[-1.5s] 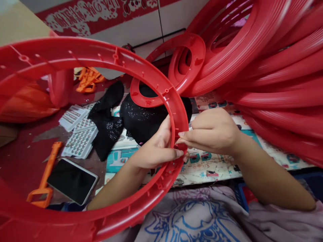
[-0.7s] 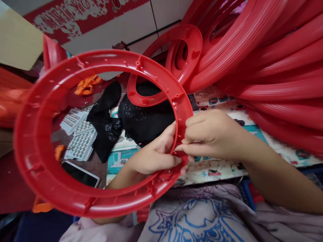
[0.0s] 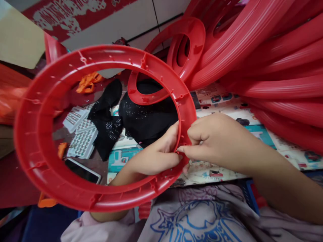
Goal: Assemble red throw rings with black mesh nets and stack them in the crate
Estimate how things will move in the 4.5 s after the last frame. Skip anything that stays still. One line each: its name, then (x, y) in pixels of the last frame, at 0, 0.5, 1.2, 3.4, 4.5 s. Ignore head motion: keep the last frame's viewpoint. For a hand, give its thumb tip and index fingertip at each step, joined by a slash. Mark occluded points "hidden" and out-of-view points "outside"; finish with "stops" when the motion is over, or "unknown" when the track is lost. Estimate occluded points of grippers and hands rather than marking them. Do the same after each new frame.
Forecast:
red plastic ring half: (105, 128) (96, 121) (89, 133) (88, 122) (114, 142)
right hand: (185, 146)/(202, 152) (184, 148)/(181, 146) (182, 145)/(183, 146) (189, 138)/(187, 144) (191, 126)/(188, 131)

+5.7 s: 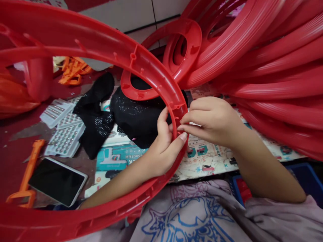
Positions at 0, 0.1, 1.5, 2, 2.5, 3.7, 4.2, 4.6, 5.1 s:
red plastic ring half: (73, 128) (73, 127) (78, 143) (88, 146) (119, 160) (106, 156) (115, 158) (132, 166) (101, 156)
left hand: (188, 135)/(172, 106) (186, 135)/(175, 110) (186, 147)/(181, 115) (188, 153)/(191, 121) (196, 145)/(189, 127) (192, 152)/(191, 130) (194, 157)/(193, 135) (198, 146)/(193, 129) (186, 154)/(185, 131)
right hand: (180, 124)/(183, 125) (181, 124)/(183, 123) (187, 123)/(184, 124) (191, 121)/(187, 126) (185, 127)/(184, 129) (189, 132)/(195, 135) (189, 130)/(207, 134) (185, 130)/(202, 134) (190, 125)/(186, 128)

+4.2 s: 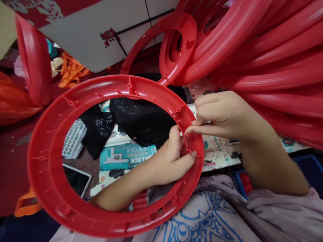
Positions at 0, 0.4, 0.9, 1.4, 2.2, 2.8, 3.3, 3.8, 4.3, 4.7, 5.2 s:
red plastic ring half: (116, 157) (132, 163) (102, 154) (100, 151) (91, 156) (98, 155) (103, 152) (98, 159) (115, 164) (104, 161) (105, 166)
left hand: (194, 153)/(192, 131) (196, 141)/(192, 125) (186, 150)/(184, 127) (188, 154)/(189, 128) (183, 143)/(178, 128) (187, 154)/(186, 133) (197, 153)/(192, 127) (188, 144)/(186, 127) (194, 153)/(193, 130) (195, 155)/(194, 131) (186, 134)/(180, 124)
right hand: (187, 125)/(205, 129) (183, 126)/(201, 130) (188, 121)/(185, 124) (185, 122)/(183, 127) (181, 127)/(184, 126) (187, 128)/(185, 135) (187, 123)/(188, 128) (187, 127)/(189, 129) (191, 125)/(194, 128) (186, 120)/(187, 123) (180, 123)/(181, 125)

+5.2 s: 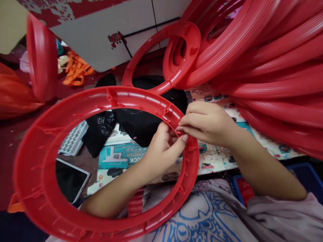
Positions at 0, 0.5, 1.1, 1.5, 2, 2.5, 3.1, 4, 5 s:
red plastic ring half: (107, 164) (103, 157) (111, 160) (109, 161) (94, 160) (99, 159) (105, 158) (120, 164) (130, 169)
left hand: (187, 136)/(181, 126) (190, 154)/(190, 138) (191, 157)/(192, 135) (192, 154)/(193, 132) (193, 146)/(182, 124) (189, 152)/(182, 128) (192, 159)/(189, 131) (189, 157)/(190, 134) (197, 179)/(199, 148)
right hand: (181, 125)/(182, 127) (188, 125)/(183, 129) (191, 131)/(188, 133) (190, 135)/(190, 137) (185, 133)/(190, 132) (191, 135)/(187, 139) (188, 132)/(185, 136) (192, 130)/(193, 137) (190, 142)/(192, 146)

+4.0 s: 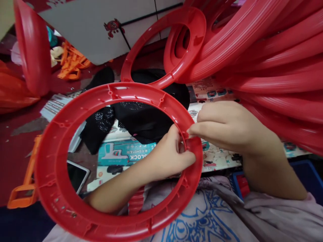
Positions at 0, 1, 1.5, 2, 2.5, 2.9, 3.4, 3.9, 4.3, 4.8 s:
red plastic ring half: (119, 162) (130, 167) (123, 165) (124, 166) (127, 166) (128, 166) (131, 164) (134, 160) stops
left hand: (192, 154)/(192, 130) (200, 177)/(201, 145) (195, 163)/(198, 135) (192, 160)/(193, 134) (195, 161)/(197, 135) (197, 166)/(199, 135) (198, 170)/(202, 139) (201, 172)/(203, 146) (200, 170)/(202, 143) (201, 166)/(199, 140)
right hand: (195, 127)/(196, 134) (193, 139)/(195, 143) (193, 136)/(197, 138) (195, 140)/(196, 142) (194, 137)/(193, 140) (192, 138)/(195, 142) (194, 139)/(197, 144) (194, 134)/(197, 142) (197, 138)/(202, 144) (198, 140)/(204, 144)

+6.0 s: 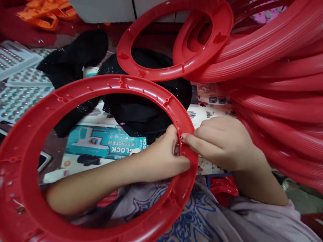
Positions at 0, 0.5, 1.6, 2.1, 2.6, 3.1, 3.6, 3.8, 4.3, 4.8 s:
red plastic ring half: (95, 165) (98, 162) (112, 145) (122, 146) (117, 143) (119, 139) (115, 139) (118, 138) (113, 129) (123, 133)
left hand: (189, 160)/(187, 137) (190, 158)/(189, 136) (188, 175)/(189, 154) (202, 163)/(195, 141) (191, 157)/(193, 138) (196, 165)/(200, 141) (190, 160)/(195, 137) (191, 159)/(195, 137) (190, 157)/(192, 134) (191, 160)/(197, 142)
right hand: (192, 138)/(194, 145) (195, 137)/(190, 139) (198, 146)/(201, 153) (196, 148)/(205, 155) (199, 145)/(209, 156) (198, 142)/(212, 154) unknown

